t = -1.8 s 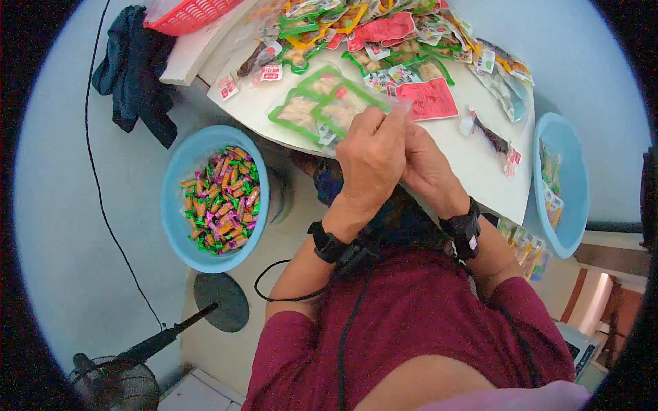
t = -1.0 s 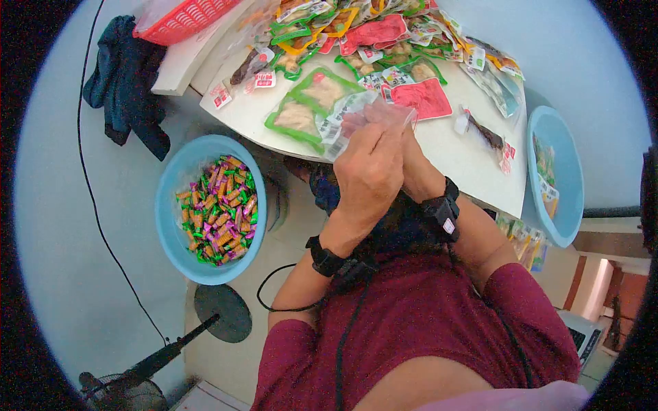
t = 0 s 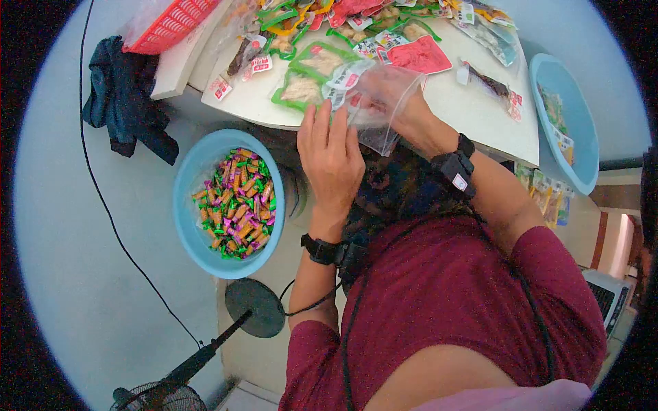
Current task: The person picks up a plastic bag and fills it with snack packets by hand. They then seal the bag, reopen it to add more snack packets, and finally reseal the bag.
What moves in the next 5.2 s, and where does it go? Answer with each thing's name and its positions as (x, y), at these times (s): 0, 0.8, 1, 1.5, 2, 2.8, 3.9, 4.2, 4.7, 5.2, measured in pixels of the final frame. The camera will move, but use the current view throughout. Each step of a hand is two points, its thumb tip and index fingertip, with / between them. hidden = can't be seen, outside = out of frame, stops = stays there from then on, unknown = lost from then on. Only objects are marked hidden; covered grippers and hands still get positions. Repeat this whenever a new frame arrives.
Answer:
clear zip bag with green snack packets: (347, 90) (340, 86) (341, 85) (347, 91) (351, 91) (356, 39) (431, 31) (433, 35) (440, 36) (423, 35)
left hand: (350, 128)/(344, 109) (349, 108)/(344, 91) (355, 110)/(347, 95) (367, 146)/(345, 114) (369, 152)/(376, 130) (240, 36)/(245, 31) outside outside outside (346, 15)/(336, 10)
right hand: (359, 100)/(358, 90) (350, 108)/(344, 117) (352, 115)/(347, 121) (420, 94)/(415, 92) (432, 92)/(415, 81) outside outside outside outside outside

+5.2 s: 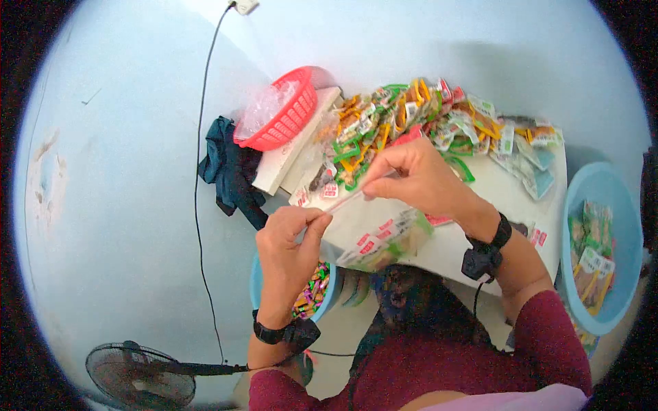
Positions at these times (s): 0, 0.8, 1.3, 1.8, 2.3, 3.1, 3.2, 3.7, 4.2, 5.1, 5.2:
clear zip bag with green snack packets: (375, 228) (359, 233) (362, 234) (366, 245) (364, 241) (383, 261) (377, 264) (493, 215) (609, 228) (587, 230) (589, 227)
left hand: (324, 219)/(318, 216) (303, 236)/(292, 237) (318, 226)/(300, 217) (331, 226)/(326, 224) (328, 221)/(327, 222) (382, 243)/(384, 238) (385, 246)/(387, 241) (386, 228)/(393, 240) (400, 223)/(403, 234) stops
right hand: (370, 190)/(368, 190) (370, 183)/(375, 186) (370, 186)/(377, 191) (359, 198)/(363, 201) (399, 258)/(393, 244) (404, 267)/(397, 237) (404, 266)/(401, 244) (525, 206)/(521, 198) (616, 235)/(616, 224) (578, 258)/(580, 237) (580, 260)/(581, 240)

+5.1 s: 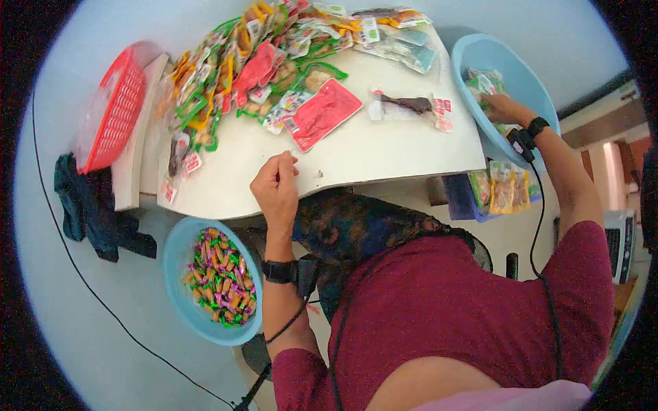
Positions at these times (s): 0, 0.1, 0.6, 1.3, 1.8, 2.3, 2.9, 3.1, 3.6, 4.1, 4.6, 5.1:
flat red snack packet: (323, 114) (323, 114) (323, 114) (347, 87) stops
red plastic basket: (113, 111) (113, 111) (113, 111) (113, 111) (113, 111) (113, 111) (113, 111) (113, 111) (108, 113) (115, 113) (111, 115) (113, 125)
left hand: (285, 155)/(293, 161) (287, 155)/(294, 161) (282, 153)/(293, 162) (276, 156)/(288, 163) (140, 161)/(142, 161) (164, 151)/(156, 144) (157, 157)/(155, 156) (123, 127)/(120, 123) (108, 132)/(105, 132) (139, 73)/(136, 78) (119, 58)/(101, 72) (81, 131)/(77, 138)
right hand: (486, 116)/(478, 99) (489, 118)/(481, 101) (398, 89)/(383, 71) (324, 104)/(327, 94) (320, 100)/(323, 93) (320, 97)/(323, 92) (319, 98)/(322, 91) (317, 100)/(321, 90) stops

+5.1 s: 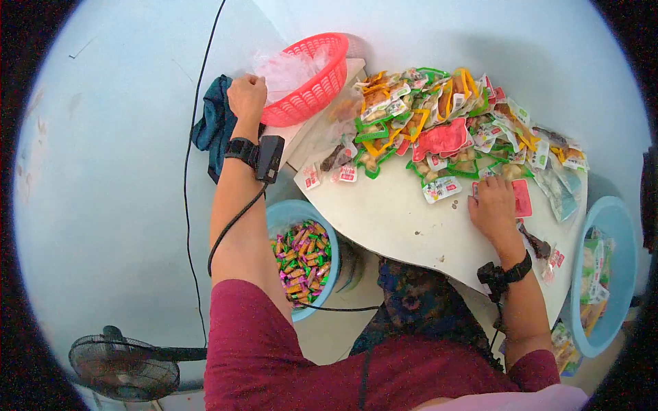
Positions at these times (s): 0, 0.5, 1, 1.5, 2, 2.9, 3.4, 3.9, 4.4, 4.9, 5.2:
clear zip bag: (288, 70) (359, 112) (448, 249) (444, 284) (433, 262) (392, 238) (393, 227) (409, 228) (426, 207) (419, 209) (409, 215)
left hand: (263, 78)/(255, 80) (291, 126)/(299, 121) (400, 267)/(399, 267) (397, 238)/(398, 230) (381, 216)/(379, 219) (329, 202)/(321, 211) (328, 211)/(322, 205) (445, 236)/(435, 228) (410, 217)/(405, 217) (423, 230)/(422, 227) (418, 240)/(416, 229)
right hand: (475, 201)/(482, 187) (493, 171)/(486, 171) (466, 194)/(450, 191) (462, 211)/(440, 211) (452, 203)/(439, 202) (448, 247)/(448, 239) (452, 196)/(454, 202) (450, 196)/(455, 209) (442, 223)/(448, 218) (438, 211)/(443, 196) (437, 222)/(435, 204)

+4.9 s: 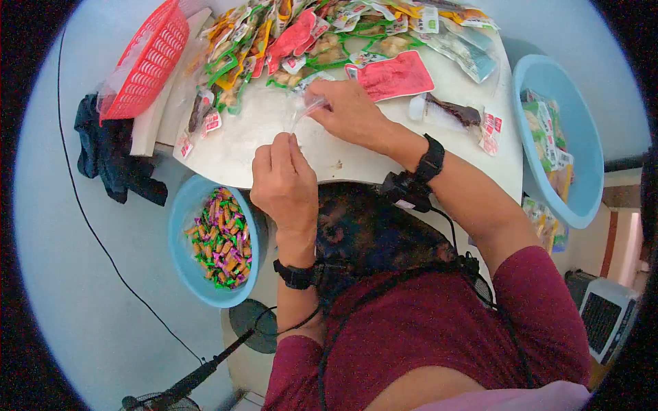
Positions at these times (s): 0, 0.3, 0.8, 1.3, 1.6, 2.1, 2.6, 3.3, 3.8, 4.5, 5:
clear zip bag: (267, 115) (265, 128) (244, 138) (247, 136) (248, 116) (257, 108) (275, 95) (263, 108) (267, 105) (275, 109) (279, 101)
green-edged packet of pale round snacks: (296, 82) (296, 82) (294, 87) (307, 105) (310, 107) (371, 59) (326, 87) (273, 118) (270, 121) (264, 129) (259, 129)
left hand: (291, 140)/(287, 137) (294, 155)/(284, 142) (250, 169)/(247, 166) (226, 148)/(221, 146) (229, 130)/(222, 126) (292, 101)/(287, 101) (305, 100)/(297, 91) (312, 102)/(306, 96) (322, 105)/(316, 92) (308, 104)/(306, 92) (290, 107)/(293, 99)
right hand: (309, 113)/(310, 95) (312, 125)/(304, 107) (317, 122)/(308, 106) (317, 115)/(331, 94) (328, 110)/(338, 96) (388, 29)/(389, 29) (335, 62)/(329, 65) (310, 111)/(303, 109) (307, 131)/(302, 112) (303, 131)/(300, 124) (355, 43)/(352, 49)

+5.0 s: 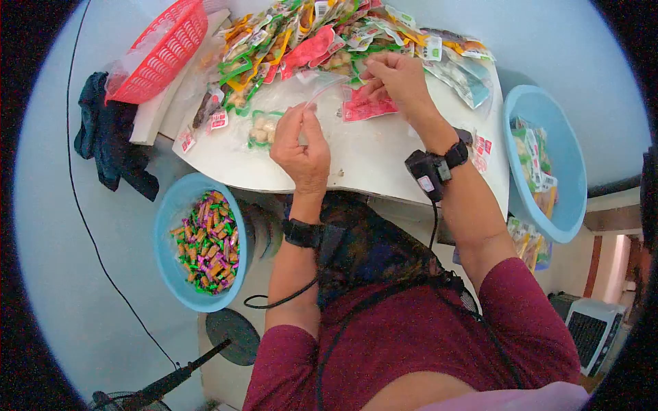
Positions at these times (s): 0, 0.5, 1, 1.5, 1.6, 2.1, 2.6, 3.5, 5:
clear zip bag: (295, 105) (286, 110) (286, 115) (286, 118) (287, 121) (281, 124) (278, 118) (273, 117) (289, 110)
green-edged packet of pale round snacks: (269, 130) (261, 135) (261, 136) (263, 139) (264, 139) (261, 142) (260, 139) (256, 138) (257, 134)
green-edged packet of pale round snacks: (339, 63) (339, 60) (385, 72) (387, 158) (387, 158) (392, 149) (358, 126) (312, 96) (274, 97)
crinkled red snack packet: (309, 49) (309, 49) (311, 63) (285, 94) (285, 94) (285, 94) (285, 94) (285, 94) hidden
left hand: (305, 112)/(308, 105) (306, 114)/(309, 111) (305, 114)/(307, 112) (310, 112)/(312, 110) (311, 114)/(312, 114) (321, 116)/(318, 115) (322, 118)/(317, 110) (329, 118)/(327, 108) (336, 120)/(338, 109)
right hand: (369, 62)/(365, 67) (344, 53)/(335, 54) (412, 55)/(406, 57) (386, 109)/(401, 93) (389, 140)/(419, 126) (405, 146)/(414, 142) (372, 107)/(370, 106) (336, 96)/(329, 84) (306, 116)/(306, 115)

